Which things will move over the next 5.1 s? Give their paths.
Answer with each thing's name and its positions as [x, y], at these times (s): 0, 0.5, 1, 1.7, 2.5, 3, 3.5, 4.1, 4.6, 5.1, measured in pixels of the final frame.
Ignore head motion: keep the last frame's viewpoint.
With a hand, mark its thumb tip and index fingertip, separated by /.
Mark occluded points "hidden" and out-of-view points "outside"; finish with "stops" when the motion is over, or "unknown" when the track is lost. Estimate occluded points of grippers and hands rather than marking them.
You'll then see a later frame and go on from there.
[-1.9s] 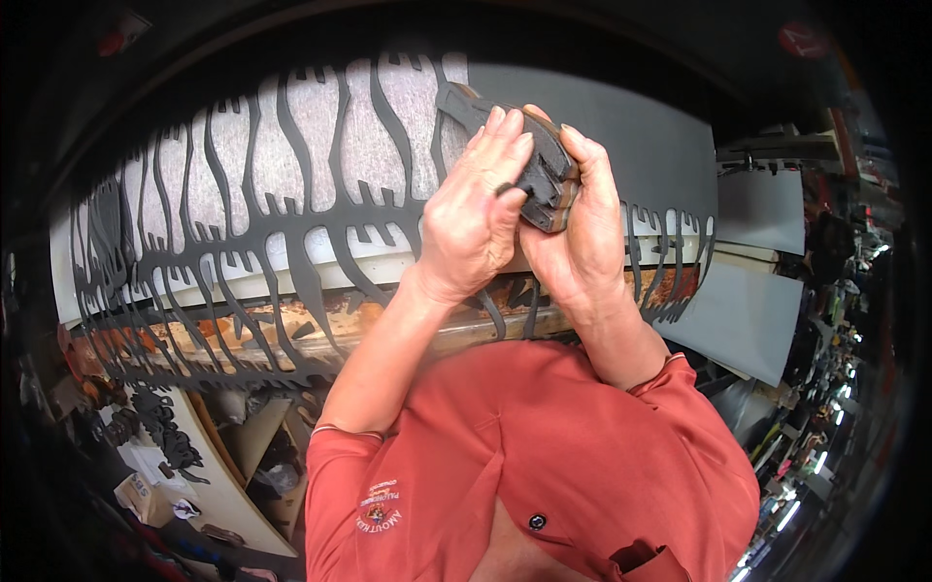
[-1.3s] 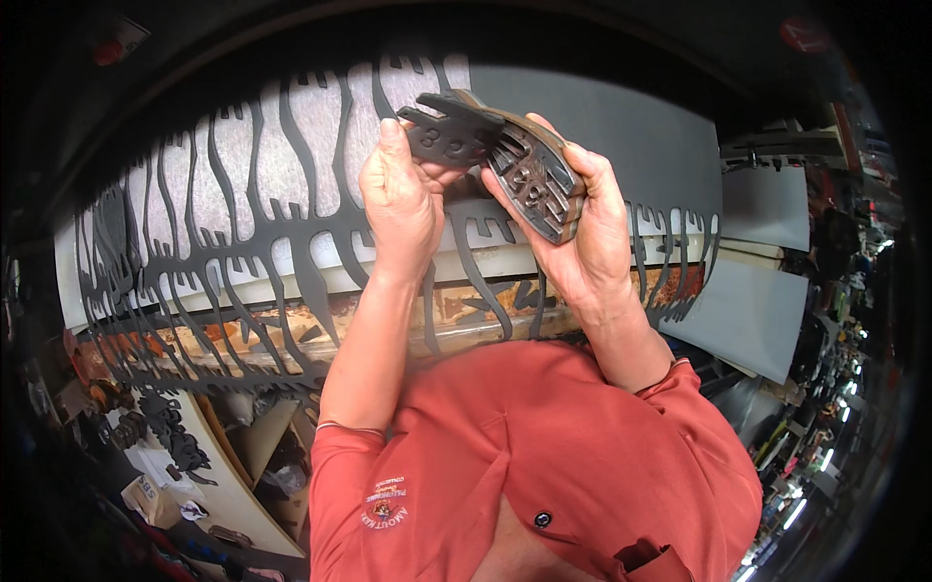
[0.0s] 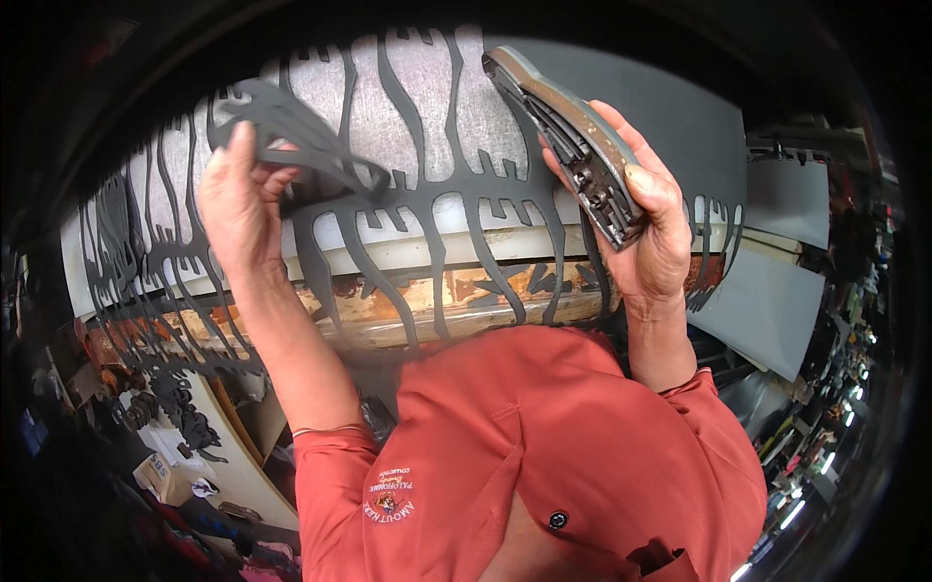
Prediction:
metal cutting die: [577, 148] [453, 174] [478, 152] [546, 139] [491, 85] stops
black pronged cut-out piece: [294, 137] [332, 133] [332, 133] [332, 133] [332, 133] [336, 135] [342, 114] [344, 138] stops
small black scrap: hidden hidden hidden [509, 173] [448, 195] [407, 164] [388, 145] hidden hidden hidden
left hand: [240, 127]/[259, 123] [414, 176]/[467, 126] [516, 218]/[501, 150] [500, 196]/[502, 157] [422, 204]/[427, 191] [331, 130]/[306, 148] [366, 162]/[340, 133] [364, 171]/[354, 149] [376, 168]/[353, 139] [371, 171]/[348, 149]
right hand: [628, 162]/[582, 104] [466, 270]/[486, 150] [498, 252]/[496, 189] [523, 224]/[514, 170] [462, 194]/[452, 199] [422, 169]/[418, 172] [396, 150]/[394, 148] [403, 170]/[411, 155] [409, 173]/[418, 141] [399, 189]/[400, 160]

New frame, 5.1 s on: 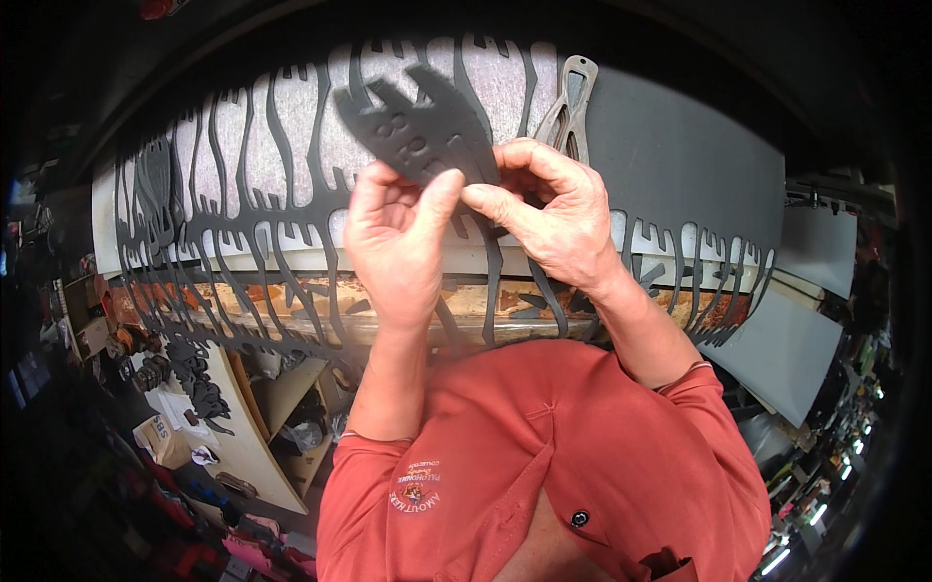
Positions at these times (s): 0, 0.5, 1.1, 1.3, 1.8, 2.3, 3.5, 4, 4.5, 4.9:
metal cutting die: [569, 112] [569, 112] [569, 112] [547, 149] [563, 135] [594, 138] [585, 139] [539, 140] [554, 139] [567, 135]
black pronged cut-out piece: [425, 137] [436, 149] [440, 167] [247, 149] [176, 166] hidden hidden hidden hidden hidden
dark grey sheet with cut-outs: [478, 221] [478, 221] [478, 221] [478, 221] [478, 221] [478, 221] [542, 210] [483, 231] [544, 229] [544, 229]
left hand: [444, 176]/[424, 150] [451, 181]/[438, 157] [473, 169]/[471, 158] [293, 148]/[294, 144] [183, 162]/[155, 159] [294, 134]/[275, 104] [496, 215]/[488, 208] [454, 207]/[442, 209] [538, 245]/[541, 175] [553, 239]/[560, 172]
right hand: [470, 197]/[473, 169] [476, 196]/[471, 179] [483, 208]/[501, 205] [543, 176]/[554, 150] [541, 173]/[561, 120] [582, 201]/[593, 118] [605, 130]/[574, 103] [578, 158]/[583, 113] [666, 189]/[674, 165] [574, 104]/[584, 62]

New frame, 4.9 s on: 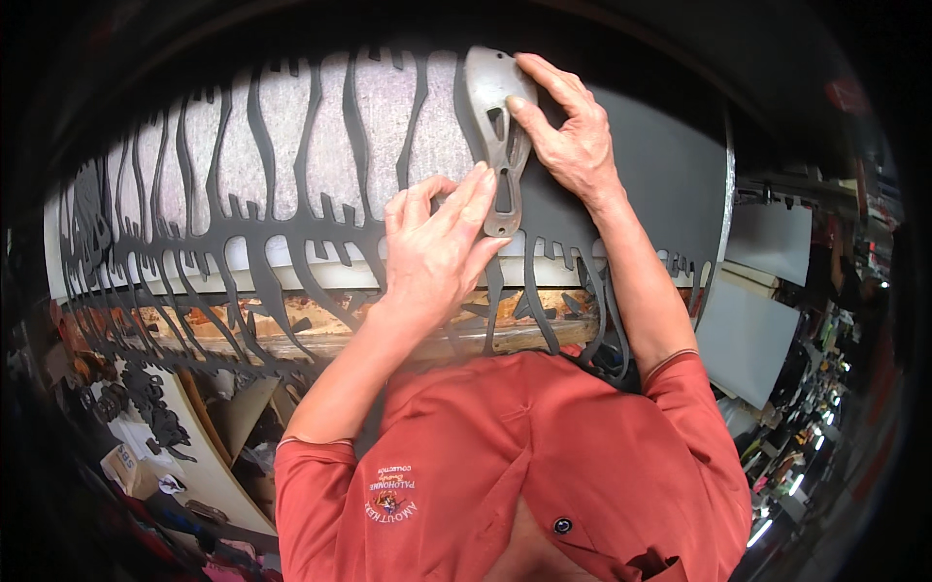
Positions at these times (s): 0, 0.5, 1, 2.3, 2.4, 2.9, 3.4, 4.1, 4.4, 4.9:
metal cutting die: [501, 137] [500, 139] [502, 157] hidden hidden hidden [503, 144] [545, 194] [542, 201] [548, 211]
dark grey sheet with cut-outs: [473, 233] [473, 233] [468, 222] [487, 268] [487, 268] [491, 270] [413, 218] [394, 235] stops
sliding press table with white board: [502, 272] [502, 272] [460, 272] [480, 330] [482, 335] [500, 333] [420, 280] [385, 280] stops
left hand: [489, 246]/[492, 175] [492, 233]/[493, 166] [456, 313]/[453, 311] [464, 300]/[449, 299] [464, 301]/[448, 301] [464, 306]/[450, 310] [458, 327]/[451, 323] [470, 144]/[456, 105] [526, 184]/[542, 146] [507, 179]/[533, 174]
right hand: [509, 104]/[520, 61] [517, 106]/[516, 69] [504, 218]/[524, 160] [542, 280]/[554, 287] [542, 277]/[554, 285] [550, 276]/[561, 283] [515, 134]/[551, 85] [519, 215]/[572, 116] [504, 242]/[559, 154] [501, 251]/[567, 175]

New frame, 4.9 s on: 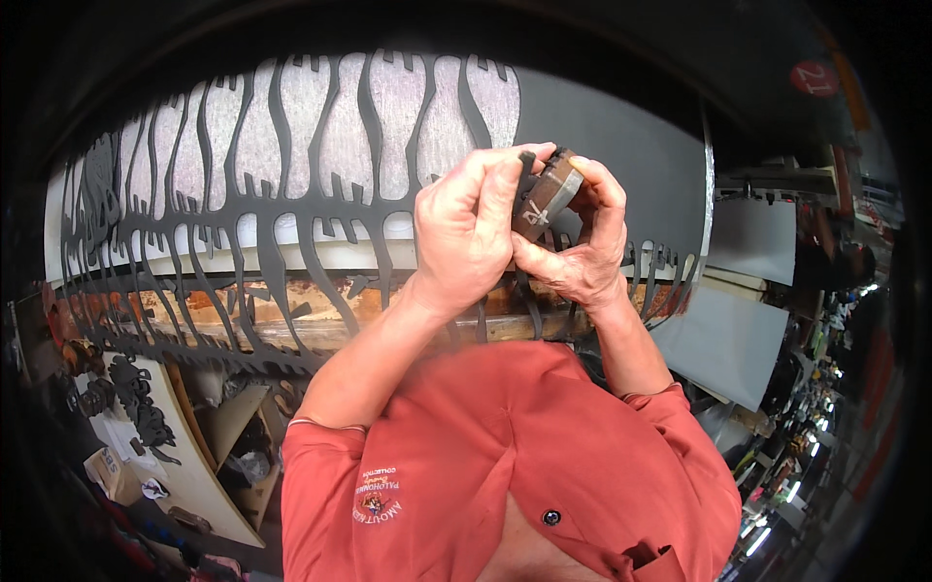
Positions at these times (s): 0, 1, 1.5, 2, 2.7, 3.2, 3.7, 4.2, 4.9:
metal cutting die: [548, 196] [575, 242] [647, 224] [541, 182] [573, 141] [545, 123] [546, 133] [543, 145] hidden
black pronged cut-out piece: [524, 175] [505, 191] [319, 148] [153, 149] hidden hidden hidden hidden hidden
dark grey sheet with cut-outs: [400, 211] [400, 211] [400, 211] [400, 211] [400, 211] [400, 211] [400, 211] [465, 199] [310, 209]
sliding press table with white board: [393, 256] [393, 256] [393, 256] [393, 256] [393, 256] [393, 256] [393, 256] [454, 242] [301, 245]
left hand: [512, 159]/[535, 158] [506, 206]/[514, 216] [289, 135]/[299, 127] [152, 143]/[131, 140] [293, 106]/[294, 79] [484, 184]/[502, 143] [474, 200]/[493, 159] [445, 288]/[448, 280] [458, 223]/[445, 233]
right hand: [502, 236]/[567, 160] [518, 266]/[597, 208] [619, 260]/[713, 181] [561, 216]/[544, 137] [603, 160]/[569, 126] [524, 172]/[553, 126] [518, 195]/[554, 131] [512, 186]/[555, 125] [597, 155]/[589, 141]

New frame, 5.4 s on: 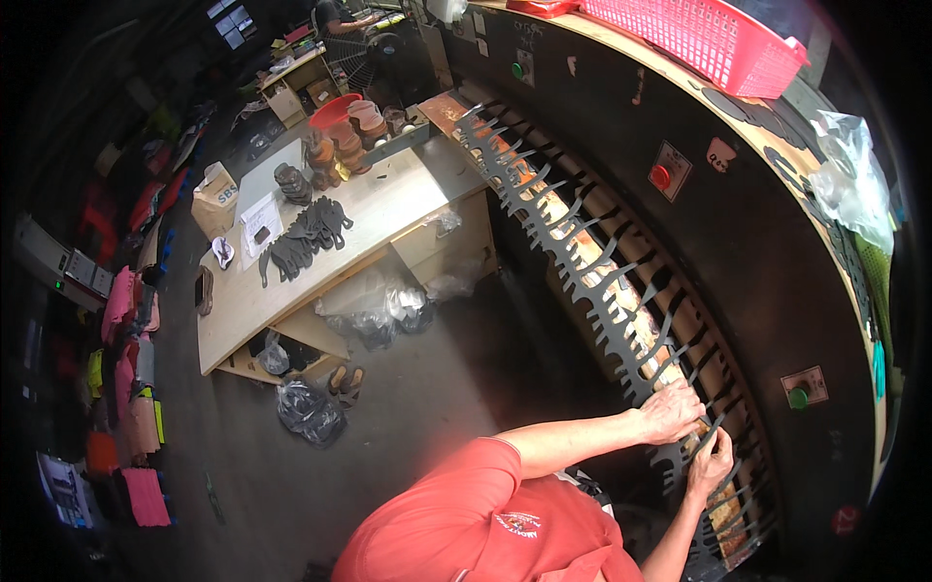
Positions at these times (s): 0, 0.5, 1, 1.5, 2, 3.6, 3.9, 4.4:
metal cutting die: hidden hidden [746, 395] [772, 378] [778, 403] [774, 378] [774, 378] [760, 407]
black pronged cut-out piece: hidden hidden hidden hidden [760, 416] [738, 348] [703, 306] [564, 142]
dark grey sheet with cut-outs: [626, 298] [640, 302] [687, 373] [707, 391] stops
sliding press table with white board: [612, 306] [626, 309] [662, 401] [680, 433] stops
left hand: [694, 428]/[698, 413] [694, 425]/[700, 412] [654, 443]/[662, 438] [707, 405]/[730, 390] [758, 446]/[772, 378] [730, 336]/[732, 329] [709, 298]/[706, 290] [582, 145]/[565, 124]
right hand: [715, 432]/[717, 429] [735, 444]/[735, 442] [714, 405]/[744, 384] [753, 406]/[770, 384] [786, 411]/[778, 393] [730, 381]/[735, 379] [712, 383]/[720, 378] [719, 442]/[754, 438]

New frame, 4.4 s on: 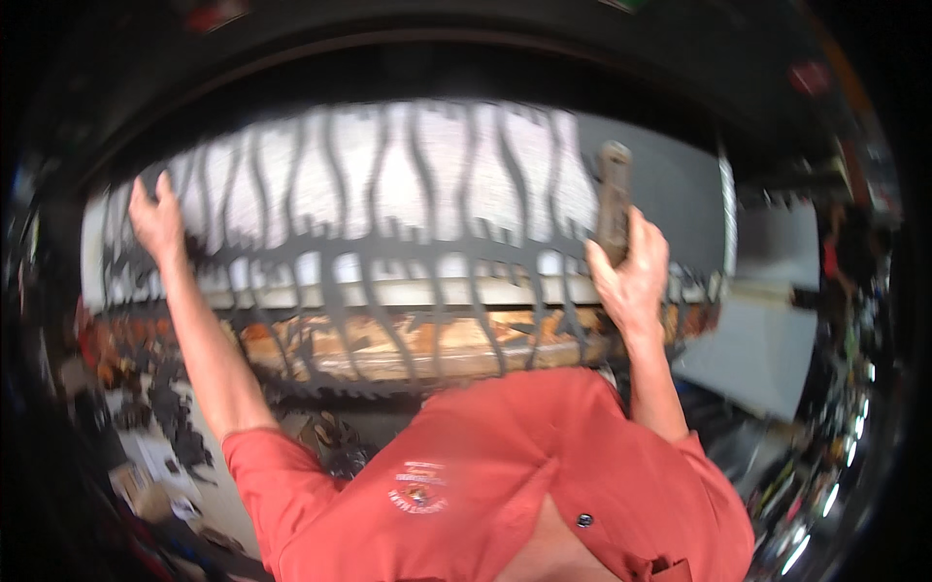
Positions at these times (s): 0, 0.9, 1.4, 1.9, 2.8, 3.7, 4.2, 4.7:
metal cutting die: [613, 204] [643, 198] [684, 207] [627, 175] [630, 193] hidden hidden hidden
dark grey sheet with cut-outs: [451, 250] [451, 250] [451, 250] [451, 250] [538, 238] [541, 280] [541, 280] [563, 278]
sliding press table with white board: [451, 291] [451, 291] [451, 291] [451, 291] [528, 286] [521, 307] [561, 314] [568, 316]
left hand: [167, 170]/[143, 174] [588, 204]/[599, 177] [609, 328]/[622, 319] [589, 281]/[586, 277] [514, 341]/[520, 338] [501, 312]/[498, 314] [557, 318]/[562, 306] [557, 320]/[552, 321]
right hand: [595, 249]/[634, 211] [608, 183]/[620, 142] [646, 180]/[654, 136] [588, 157]/[590, 114] [603, 245]/[622, 203] [616, 288]/[620, 274] [590, 314]/[592, 308] [591, 319]/[593, 310]

